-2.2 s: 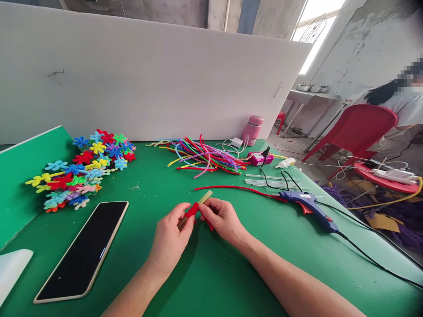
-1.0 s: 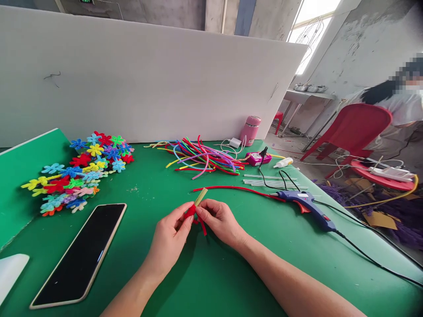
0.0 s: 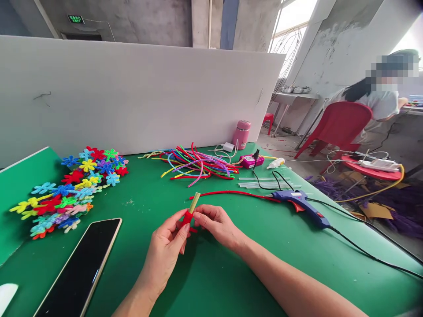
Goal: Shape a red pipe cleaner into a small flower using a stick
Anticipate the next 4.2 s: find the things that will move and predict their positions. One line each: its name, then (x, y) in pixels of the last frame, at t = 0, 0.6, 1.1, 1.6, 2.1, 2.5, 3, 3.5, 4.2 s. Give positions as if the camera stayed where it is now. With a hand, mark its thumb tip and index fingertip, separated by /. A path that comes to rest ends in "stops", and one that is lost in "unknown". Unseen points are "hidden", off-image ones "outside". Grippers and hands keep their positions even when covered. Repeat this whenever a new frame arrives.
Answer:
coiled red pipe cleaner: (188, 217) (190, 218) (188, 223) (186, 226) (184, 218) stops
pale bamboo stick: (187, 218) (191, 218) (189, 222) (188, 224) (179, 229) (182, 231) (183, 232) stops
left hand: (190, 222)/(188, 209) (193, 224)/(189, 212) (191, 227)/(189, 212) (190, 228)/(191, 217) (185, 218)/(184, 213) (188, 220)/(189, 217) (189, 219)/(190, 214) (188, 222)/(189, 215) (190, 221)/(191, 218)
right hand: (193, 214)/(189, 223) (194, 213)/(192, 220) (192, 220)/(190, 229) (190, 223)/(188, 233) (188, 227)/(185, 215) (189, 225)/(186, 218) (190, 225)/(188, 220) (188, 230)/(187, 221) (191, 224)/(187, 227)

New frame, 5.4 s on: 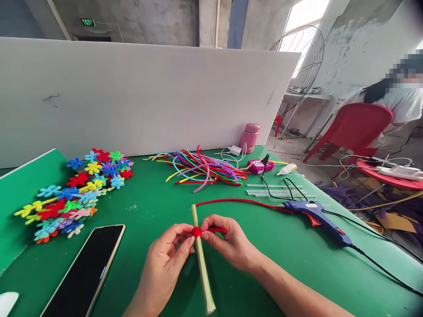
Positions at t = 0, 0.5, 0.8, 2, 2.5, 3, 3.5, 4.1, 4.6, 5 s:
coiled red pipe cleaner: (197, 232) (197, 236) (198, 239) (193, 229) (194, 234) (200, 240) (203, 239) (211, 224) (212, 223) (215, 221)
pale bamboo stick: (201, 254) (200, 259) (202, 258) (187, 240) (194, 236) (200, 242) (203, 241) (197, 235) (187, 242) (168, 237)
left hand: (196, 236)/(197, 231) (191, 241)/(195, 239) (191, 246)/(195, 242) (192, 230)/(194, 223) (197, 240)/(203, 228) (193, 248)/(207, 233) (195, 248)/(197, 219) (191, 242)/(192, 245) (186, 247)/(182, 253) (167, 245)/(163, 250)
right hand: (201, 232)/(202, 237) (201, 237)/(202, 241) (201, 239)/(204, 245) (202, 242)/(198, 227) (199, 240)/(192, 232) (197, 257)/(199, 242) (196, 250)/(201, 244) (205, 232)/(211, 235) (204, 231)/(209, 234) (208, 226)/(213, 230)

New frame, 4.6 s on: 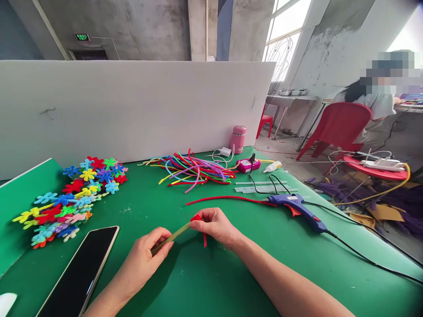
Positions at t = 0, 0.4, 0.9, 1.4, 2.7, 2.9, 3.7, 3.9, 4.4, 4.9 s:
coiled red pipe cleaner: (197, 217) (200, 215) (197, 221) (197, 221) (195, 224) (200, 222) (193, 243) (193, 244) (185, 228) (183, 226)
pale bamboo stick: (174, 235) (158, 233) (164, 212) (156, 215) (158, 211) stops
left hand: (174, 240)/(171, 246) (157, 240)/(154, 245) (164, 212)/(165, 214) (179, 206)/(181, 210) (347, 256)/(316, 225) (200, 198)/(203, 201) (190, 254)/(201, 238) (189, 253)/(199, 246) (183, 230)/(183, 225) (180, 228)/(181, 224)
right hand: (190, 224)/(195, 228) (193, 220)/(199, 224) (190, 228)/(198, 232) (190, 230)/(199, 233) (187, 232)/(194, 236) (187, 232)/(195, 236) (190, 256)/(190, 256) (190, 258)/(191, 258) (196, 211)/(185, 223) (180, 234)/(185, 226)

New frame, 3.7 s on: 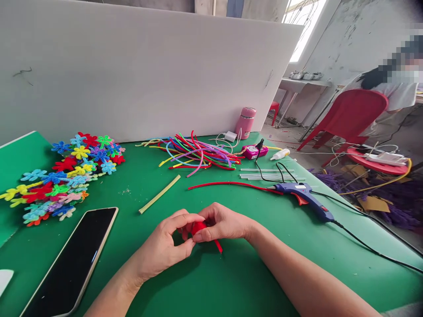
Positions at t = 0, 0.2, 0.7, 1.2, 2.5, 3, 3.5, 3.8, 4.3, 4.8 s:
coiled red pipe cleaner: (198, 228) (198, 230) (189, 213) (187, 211) (187, 214) (182, 211) (188, 216) (185, 216) stops
left hand: (194, 239)/(206, 223) (194, 239)/(205, 231) (187, 216)/(187, 210) (184, 213)/(185, 208) (187, 216)/(185, 213) (182, 212)/(181, 211) (190, 222)/(192, 217) (187, 220)/(192, 216) (183, 219)/(187, 219) (188, 217)/(188, 216)
right hand: (195, 242)/(195, 241) (195, 244)/(196, 243) (203, 196)/(188, 208) (185, 219)/(189, 211) (188, 220)/(189, 214) (195, 201)/(194, 204) (195, 208)/(191, 207) (193, 217)/(180, 215) (190, 225)/(185, 228) (192, 222)/(193, 226)

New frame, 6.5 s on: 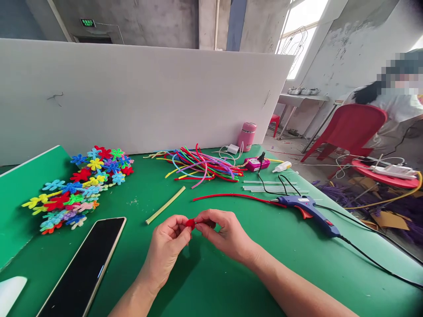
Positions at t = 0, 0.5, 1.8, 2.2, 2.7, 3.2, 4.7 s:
coiled red pipe cleaner: (190, 224) (192, 223) (192, 223) (194, 224) (191, 228) (191, 226) (194, 233)
right hand: (198, 226)/(194, 227) (197, 228)/(195, 232) (196, 228)/(199, 228) (192, 229)/(202, 225) (193, 233)/(199, 231) (200, 219)/(200, 221) (197, 223)/(200, 235)

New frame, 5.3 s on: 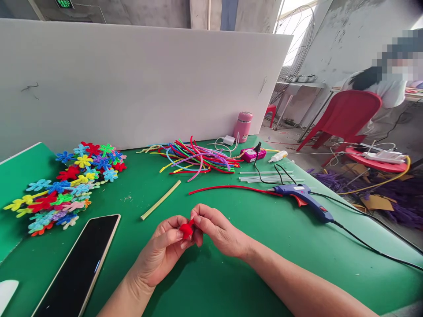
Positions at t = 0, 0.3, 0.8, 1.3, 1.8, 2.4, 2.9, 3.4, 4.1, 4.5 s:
coiled red pipe cleaner: (186, 230) (187, 229) (186, 214) (188, 218) (187, 216) (185, 215) (186, 204) (186, 211) stops
left hand: (187, 231)/(187, 233) (188, 232)/(186, 237) (185, 217)/(183, 215) (189, 221)/(187, 220) (188, 217)/(188, 219) (187, 217)/(185, 218) (187, 207)/(187, 203) (187, 209)/(182, 217) (187, 211)/(187, 209) (187, 213)/(187, 209)
right hand: (193, 215)/(196, 227) (193, 213)/(194, 226) (189, 221)/(188, 223) (195, 224)/(190, 227) (193, 223)/(189, 230) (191, 215)/(189, 221) (194, 208)/(189, 215) (191, 209)/(191, 216) (193, 211)/(188, 217) (195, 214)/(192, 219)

